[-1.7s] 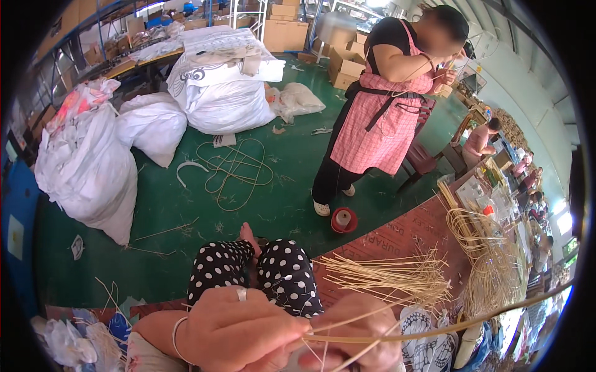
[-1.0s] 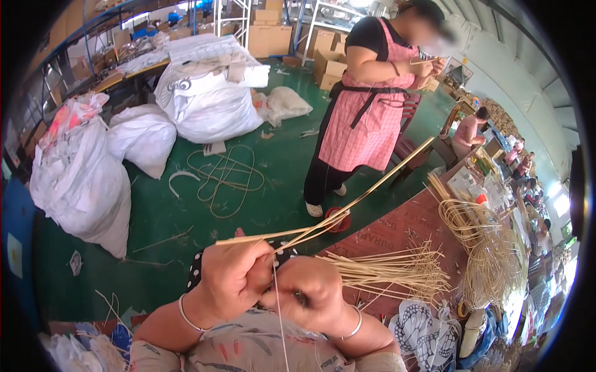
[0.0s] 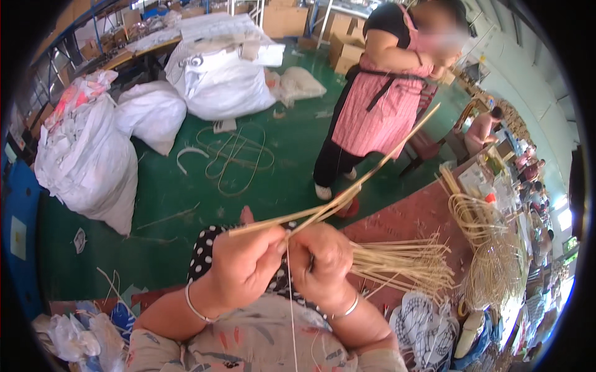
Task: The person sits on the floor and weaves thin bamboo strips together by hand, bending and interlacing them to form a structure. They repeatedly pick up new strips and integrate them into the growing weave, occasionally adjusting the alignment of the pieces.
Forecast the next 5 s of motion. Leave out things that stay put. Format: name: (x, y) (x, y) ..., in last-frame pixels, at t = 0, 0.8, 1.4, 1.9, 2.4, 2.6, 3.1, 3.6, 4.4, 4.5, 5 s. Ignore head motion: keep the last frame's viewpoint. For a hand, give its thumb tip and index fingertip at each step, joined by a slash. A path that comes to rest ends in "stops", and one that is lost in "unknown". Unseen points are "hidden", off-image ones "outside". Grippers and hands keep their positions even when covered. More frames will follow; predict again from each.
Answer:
bent bamboo strip frame: (303, 223) (313, 248) (318, 234) (279, 346) (324, 291) (315, 293) (313, 283) (313, 295) (309, 303) (291, 291) (125, 279)
small dark thread snips: (311, 263) (346, 253) (373, 244) hidden hidden hidden hidden hidden hidden hidden hidden
white thread: (292, 307) (295, 318) hidden hidden (317, 332) (310, 334) (306, 330) (302, 331) (302, 335) (280, 332) (313, 334)
left hand: (284, 241)/(282, 239) (306, 278)/(302, 254) (294, 258)/(293, 234) (298, 348)/(309, 338) (308, 300)/(317, 292) (307, 297)/(310, 288) (298, 289)/(302, 278) (297, 302)/(301, 298) (294, 306)/(299, 297) (275, 298)/(279, 289) (100, 247)/(96, 236)
right hand: (291, 242)/(296, 241) (290, 272)/(316, 250) (362, 237)/(358, 235) (378, 342)/(340, 335) (316, 285)/(315, 280) (314, 270)/(316, 270) (299, 300)/(308, 289) (395, 316)/(395, 277) (303, 281)/(305, 279) (336, 272)/(334, 267) outside

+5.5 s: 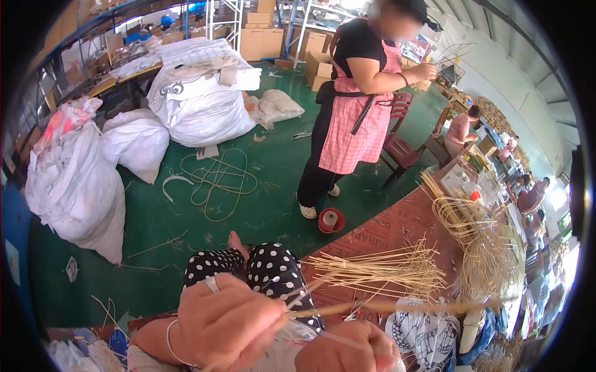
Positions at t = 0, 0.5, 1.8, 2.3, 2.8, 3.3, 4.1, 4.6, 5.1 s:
bent bamboo strip frame: (298, 314) (276, 292) (275, 256) (255, 254) (273, 269) (277, 272) (203, 228) hidden hidden
small dark thread snips: hidden hidden hidden (270, 322) (308, 278) (285, 277) (318, 244) (364, 260) (401, 271)
white thread: (331, 337) (281, 334) (274, 323) (263, 321) (270, 329) (274, 345) hidden hidden hidden
left hand: (275, 316)/(279, 308) (266, 294)/(267, 291) (261, 268)/(262, 263) (246, 264)/(249, 258) (270, 295)/(270, 273) (276, 297)/(276, 274) (187, 274)/(189, 276) (116, 306)/(115, 308) (131, 294)/(127, 292)
right hand: (373, 370)/outside (275, 293)/(274, 289) (272, 270)/(273, 263) (261, 338)/(251, 332) (313, 283)/(323, 258) (291, 281)/(299, 260) (312, 246)/(312, 243) (378, 288)/(375, 293) (389, 291)/(388, 292)

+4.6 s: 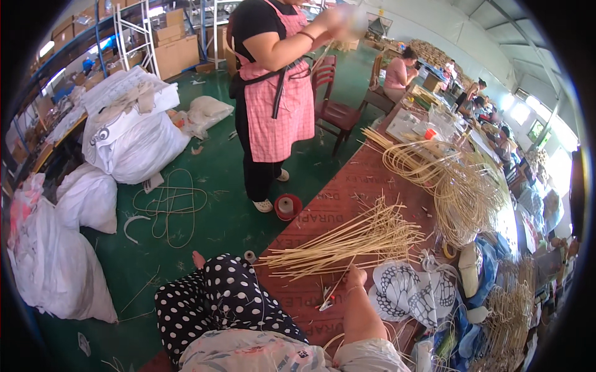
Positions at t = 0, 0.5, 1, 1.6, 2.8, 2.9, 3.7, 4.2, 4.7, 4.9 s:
bent bamboo strip frame: hidden hidden hidden (219, 202) (225, 281) (222, 292) (210, 297) (212, 317) (214, 336) (209, 344)
small dark thread snips: (302, 251) (352, 249) (394, 245) hidden (241, 296) (243, 299) (241, 310) (236, 315) (231, 319) (231, 322)
left hand: (119, 364)/(120, 366) (124, 348)/(122, 348) (135, 319)/(131, 314) (203, 272)/(195, 247) (186, 324)/(196, 290) (184, 341)/(192, 296) (195, 326)/(192, 311) outside (210, 367)/(206, 356) (198, 354)/(189, 343)
right hand: (350, 263)/(348, 268) (361, 263)/(360, 264) (384, 243)/(384, 248) (192, 304)/(188, 298) (233, 288)/(227, 282) (234, 293)/(229, 287) (227, 305)/(229, 297) outside (206, 339)/(208, 334) (214, 355)/(210, 349)

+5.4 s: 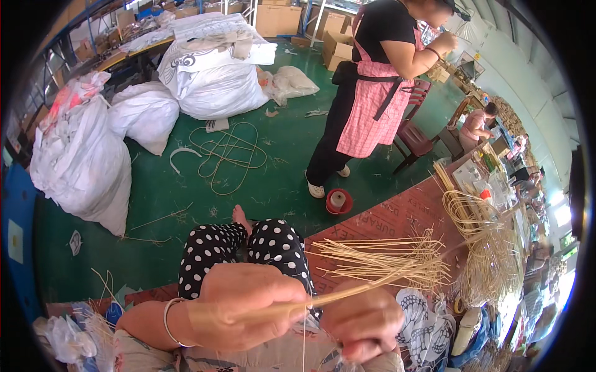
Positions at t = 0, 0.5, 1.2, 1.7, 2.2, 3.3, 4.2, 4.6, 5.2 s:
bent bamboo strip frame: (312, 302) (319, 303) (318, 295) (309, 297) (298, 253) (309, 252) (299, 342) (289, 249) (310, 241)
small dark thread snips: (339, 283) (335, 280) (348, 319) (355, 323) (361, 326) (316, 252) (311, 266) (308, 274) (303, 267)
white thread: (304, 337) (301, 342) (377, 353) (305, 333) (320, 307) (291, 320) (294, 351) (288, 313) (278, 322)
left hand: (298, 314)/(301, 305) (294, 317)/(296, 309) (287, 288)/(292, 279) (289, 301)/(294, 290) (276, 269)/(278, 258) (284, 268)/(281, 259) (280, 344)/(283, 325) (277, 270)/(277, 261) (277, 289)/(283, 256)
right hand: (331, 344)/(333, 317) (299, 299)/(298, 291) (378, 324)/(337, 349) (285, 297)/(292, 287) (341, 363)/(312, 354) (289, 259)/(285, 259) (301, 369)/(285, 361) (272, 275)/(275, 266) (287, 274)/(312, 251)

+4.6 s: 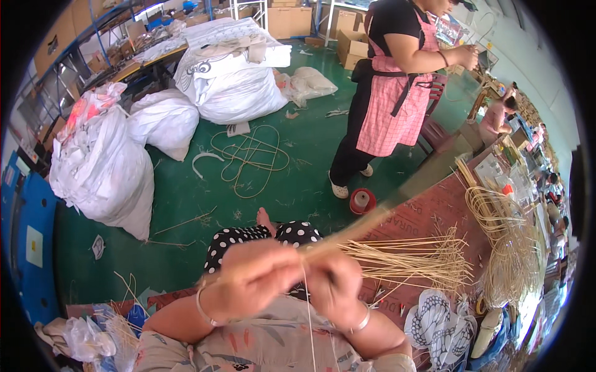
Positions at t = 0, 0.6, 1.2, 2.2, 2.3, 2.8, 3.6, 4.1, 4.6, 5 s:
bent bamboo strip frame: (312, 253) (333, 245) (328, 226) (331, 224) (333, 232) (346, 245) (357, 322) (369, 313) (380, 305) (360, 277)
small dark thread snips: (331, 277) (326, 270) (326, 260) (364, 265) (380, 254) (382, 262) (409, 276) (419, 286) (428, 294) (433, 299)
white thread: (309, 316) (298, 325) (310, 333) hidden hidden hidden hidden (372, 337) (362, 340) (340, 329)
left hand: (300, 273)/(300, 265) (298, 293)/(306, 260) (301, 276)/(304, 246) (285, 267)/(299, 249) (286, 272)/(301, 254) (269, 269)/(302, 225) (321, 336)/(324, 327) (336, 358)/(344, 347) (375, 314)/(371, 309) (351, 290)/(345, 280)
right hand: (295, 278)/(298, 269) (310, 277)/(335, 254) (310, 265)/(334, 248) (352, 271)/(360, 226) (377, 256)/(367, 232) (386, 255)/(367, 258) (414, 293)/(376, 284) (380, 325)/(376, 318) (363, 306)/(362, 300) (399, 279)/(405, 271)

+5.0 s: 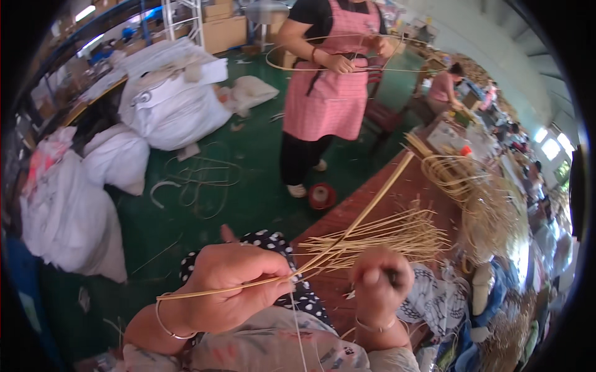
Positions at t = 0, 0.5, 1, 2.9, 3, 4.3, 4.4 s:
bent bamboo strip frame: (298, 273) (282, 288) (285, 307) (251, 286) (253, 284) (269, 348) (258, 307)
small dark thread snips: (391, 277) (365, 271) (333, 263) (368, 275) (368, 275) hidden hidden
white thread: (297, 325) (285, 336) (273, 341) (260, 330) (262, 329) (265, 358) (259, 343)
left hand: (293, 287)/(284, 279) (279, 301)/(273, 293) (276, 323)/(275, 311) (247, 301)/(237, 293) (245, 298)/(236, 291) (249, 341)/(237, 329) (241, 320)/(231, 311)
right hand: (349, 266)/(353, 257) (284, 309)/(287, 303) (326, 278)/(311, 255) (384, 282)/(364, 283) (374, 324)/(353, 321) (261, 335)/(262, 333) (251, 311)/(245, 310)

